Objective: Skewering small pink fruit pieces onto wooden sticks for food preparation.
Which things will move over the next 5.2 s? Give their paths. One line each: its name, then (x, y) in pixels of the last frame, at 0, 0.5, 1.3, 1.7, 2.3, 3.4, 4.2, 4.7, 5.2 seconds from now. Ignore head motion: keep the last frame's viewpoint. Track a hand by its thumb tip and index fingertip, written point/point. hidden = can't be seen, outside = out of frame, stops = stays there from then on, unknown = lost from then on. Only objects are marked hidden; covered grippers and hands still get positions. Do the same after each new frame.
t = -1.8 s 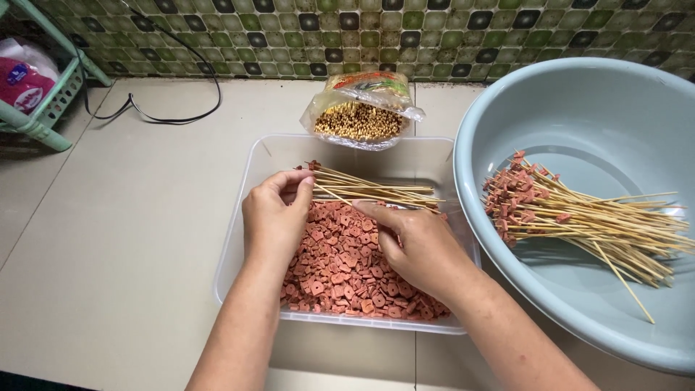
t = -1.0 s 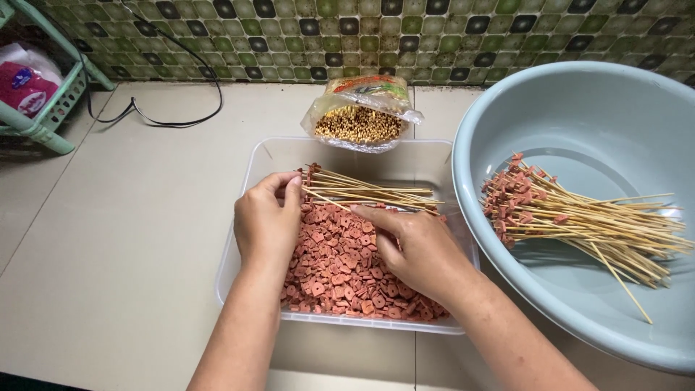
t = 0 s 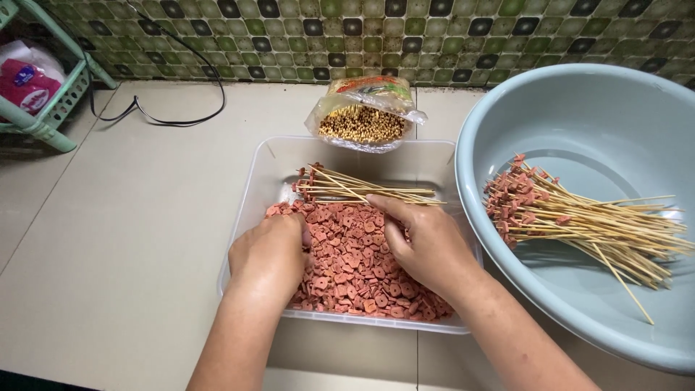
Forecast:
left hand: (303, 265)/(304, 256) (299, 250)/(303, 244) (315, 216)/(317, 199) (314, 156)/(302, 141) (317, 164)/(304, 147) (323, 165)/(320, 155) (305, 162)/(309, 157) (309, 176)/(297, 160) (330, 130)/(321, 119)
right hand: (396, 226)/(376, 204) (396, 229)/(372, 200) (397, 219)/(375, 193) (400, 222)/(373, 195) (404, 223)/(379, 201) (404, 221)/(378, 196) (407, 215)/(379, 188) (403, 225)/(389, 201) (397, 224)/(384, 208)

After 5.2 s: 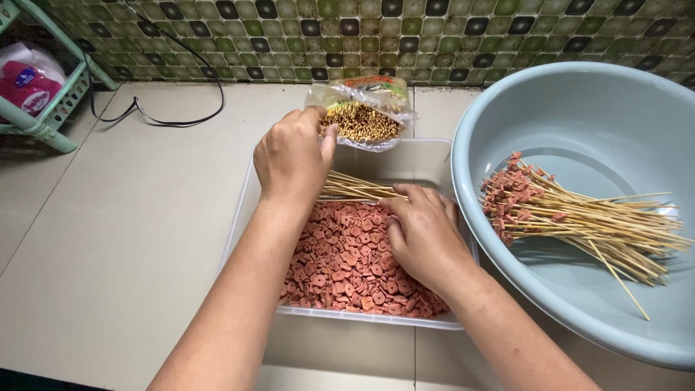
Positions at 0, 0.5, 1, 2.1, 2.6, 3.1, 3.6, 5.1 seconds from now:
left hand: (328, 131)/(319, 120) (338, 134)/(335, 135) (358, 138)/(352, 137) (356, 137)/(350, 144) (419, 262)/(410, 271) (381, 290)/(372, 251) (314, 284)/(317, 268) (291, 246)/(285, 228)
right hand: (395, 224)/(382, 208) (394, 223)/(379, 214) (394, 224)/(380, 217) (390, 206)/(372, 196) (394, 195)/(380, 184) (392, 212)/(376, 204) stops

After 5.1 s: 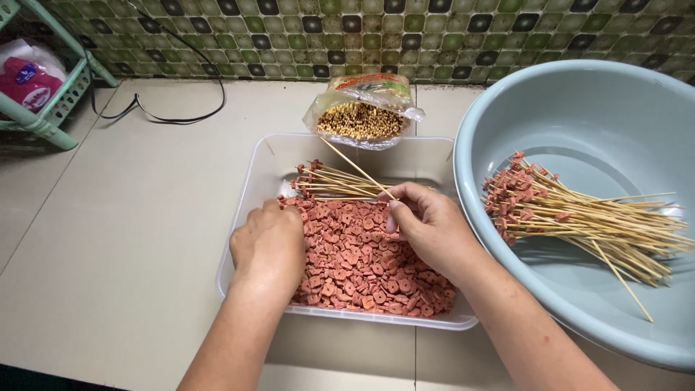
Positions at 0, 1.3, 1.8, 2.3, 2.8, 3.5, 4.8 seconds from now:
wooden skewer: (383, 190) (359, 191) (355, 196) (355, 196) (356, 195) (359, 196) hidden
left hand: (291, 243)/(284, 225) (319, 171)/(310, 157) (302, 169)/(290, 154) (301, 173)/(286, 154) (309, 170)/(300, 152) (316, 178)/(318, 166) (342, 137)/(333, 131)
right hand: (393, 206)/(376, 201) (389, 215)/(366, 193) (392, 222)/(365, 199) (392, 221)/(369, 200) (395, 220)/(371, 201) stops

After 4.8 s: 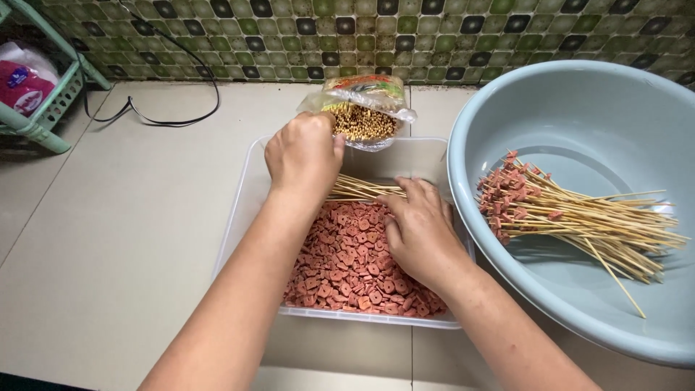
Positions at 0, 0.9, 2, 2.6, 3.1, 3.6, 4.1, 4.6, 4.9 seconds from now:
wooden skewer: hidden hidden (387, 192) (388, 199) (388, 200) (386, 199) (383, 198) (353, 194) (351, 196)
left hand: (335, 139)/(327, 133) (358, 128)/(360, 128) (424, 277)/(438, 263) (328, 273)/(310, 222) (298, 250)/(296, 240) (286, 237)/(286, 231) (332, 208)/(334, 189) (316, 177)/(302, 157) (310, 173)/(294, 153)
right hand: (394, 220)/(380, 201) (390, 218)/(376, 203) (396, 191)/(383, 170) (389, 206)/(377, 189) (389, 205)/(375, 188) (389, 205)/(374, 189) (390, 205)/(376, 178) (384, 222)/(359, 197) (391, 227)/(363, 201)

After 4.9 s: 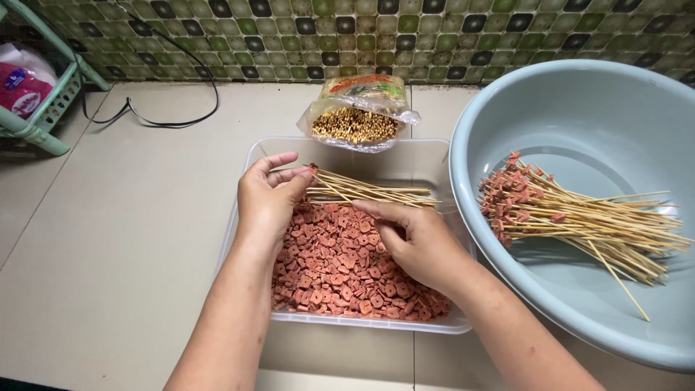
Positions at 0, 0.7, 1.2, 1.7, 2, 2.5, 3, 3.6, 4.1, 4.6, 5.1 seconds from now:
left hand: (308, 178)/(292, 158) (312, 183)/(309, 162) (311, 182)/(313, 164) (308, 178)/(309, 164) (295, 177)/(297, 164) (308, 189)/(309, 174) (326, 167)/(325, 158) (331, 131)/(326, 127) (327, 129)/(325, 127) (327, 127)/(324, 127) (316, 123)/(314, 124)
right hand: (390, 232)/(362, 207) (392, 235)/(362, 212) (390, 235)/(360, 212) (389, 235)/(362, 212) (389, 229)/(368, 209) (392, 232)/(389, 202) (392, 237)/(390, 202) (391, 231)/(385, 202) (389, 230)/(383, 207) (389, 231)/(381, 209) (388, 231)/(378, 211)

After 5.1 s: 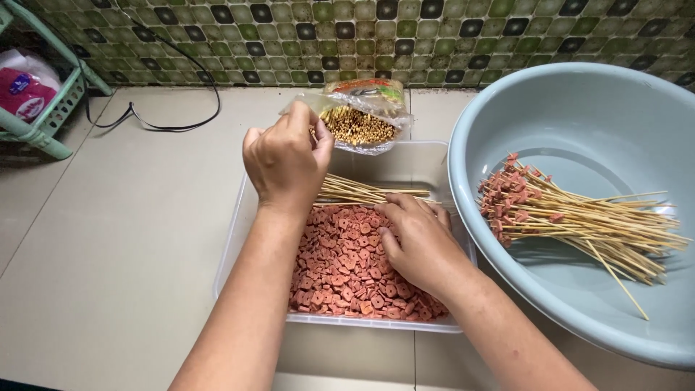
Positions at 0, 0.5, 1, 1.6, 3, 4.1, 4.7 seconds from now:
wooden skewer: hidden (342, 125) (379, 208) (386, 202) stops
left hand: (314, 125)/(311, 126) (345, 136)/(342, 141) (419, 252)/(412, 255) (384, 284)/(385, 273) (262, 260)/(277, 240) (273, 265)/(285, 254) (281, 275)/(292, 254)
right hand: (386, 232)/(376, 212) (383, 228)/(374, 207) (402, 195)/(379, 190) (386, 212)/(375, 196) stops

